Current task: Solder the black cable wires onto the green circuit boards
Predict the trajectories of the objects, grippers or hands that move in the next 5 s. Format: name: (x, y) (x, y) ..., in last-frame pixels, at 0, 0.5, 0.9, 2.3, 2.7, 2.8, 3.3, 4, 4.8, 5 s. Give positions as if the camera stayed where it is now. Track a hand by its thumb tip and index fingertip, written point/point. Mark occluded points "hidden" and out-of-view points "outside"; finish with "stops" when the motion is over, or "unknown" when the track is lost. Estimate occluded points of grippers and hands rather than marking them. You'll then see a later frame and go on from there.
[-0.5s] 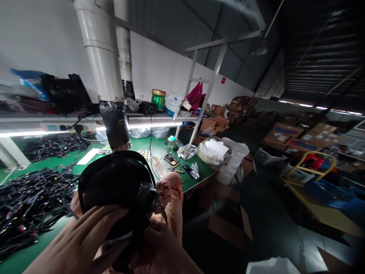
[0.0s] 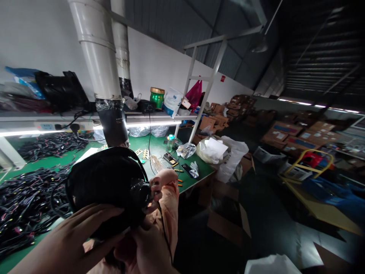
black headset: (111, 190) (106, 188) (110, 187) (108, 183) (109, 181) (110, 181) (114, 181) (114, 183) stops
left hand: (118, 230)/(119, 210) (114, 229)/(111, 207) (123, 217)/(115, 200) unknown
right hand: (128, 213)/(124, 227) (123, 218)/(117, 228) (138, 215)/(139, 196) (126, 185)/(127, 181) (133, 189)/(129, 186) (135, 189)/(133, 190) (131, 201)/(128, 219) (130, 225)/(139, 221) (130, 212)/(129, 203) (132, 203)/(125, 205)

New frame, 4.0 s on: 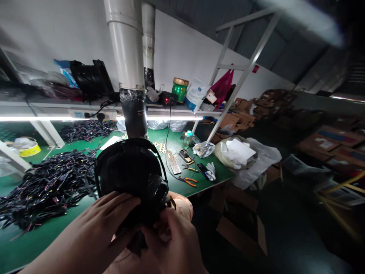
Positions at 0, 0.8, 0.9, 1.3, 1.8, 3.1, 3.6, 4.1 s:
left hand: (136, 223)/(137, 201) (135, 223)/(136, 201) (130, 223)/(136, 203) (130, 221)/(136, 204) (123, 221)/(131, 201) (136, 221)/(137, 201) (130, 219)/(137, 203) (128, 220)/(133, 202)
right hand: (145, 230)/(153, 227) (146, 219)/(145, 206) (148, 208)/(141, 207) (142, 209)/(143, 203) (148, 212)/(148, 209) (147, 231)/(156, 230) (154, 204)/(157, 192) (164, 155)/(164, 154)

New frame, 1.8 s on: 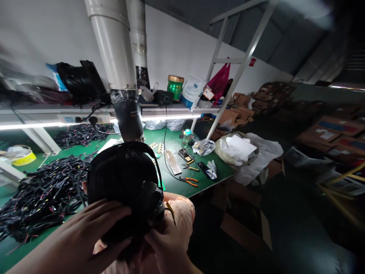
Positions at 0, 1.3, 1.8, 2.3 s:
left hand: (116, 232)/(125, 210) (130, 232)/(131, 209) (124, 230)/(131, 211) (122, 231)/(127, 210)
right hand: (142, 223)/(143, 218) (143, 243)/(153, 240) (150, 211)/(153, 198) (160, 157)/(161, 156)

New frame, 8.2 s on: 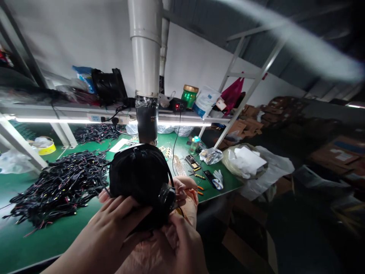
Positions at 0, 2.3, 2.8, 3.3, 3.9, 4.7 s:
black headset: (142, 187) (142, 192) (141, 191) (142, 194) (140, 192) (141, 196)
left hand: (143, 221)/(154, 207) (144, 233)/(151, 219) (135, 231)/(146, 218) (130, 232)/(145, 220) (131, 232)/(143, 219) (127, 235)/(146, 223)

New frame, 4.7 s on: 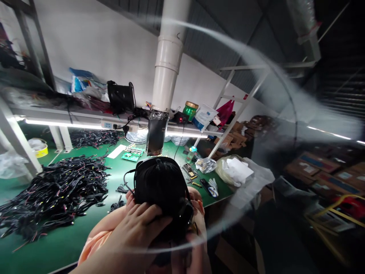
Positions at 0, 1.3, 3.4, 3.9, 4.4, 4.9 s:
left hand: (153, 234)/(171, 220) (167, 227)/(170, 204) (173, 242)/(173, 221) (175, 243)/(177, 224) (172, 245)/(171, 222) (163, 241)/(168, 220)
right hand: (171, 245)/(181, 229) (175, 236)/(190, 214) (185, 203)/(181, 197) unknown

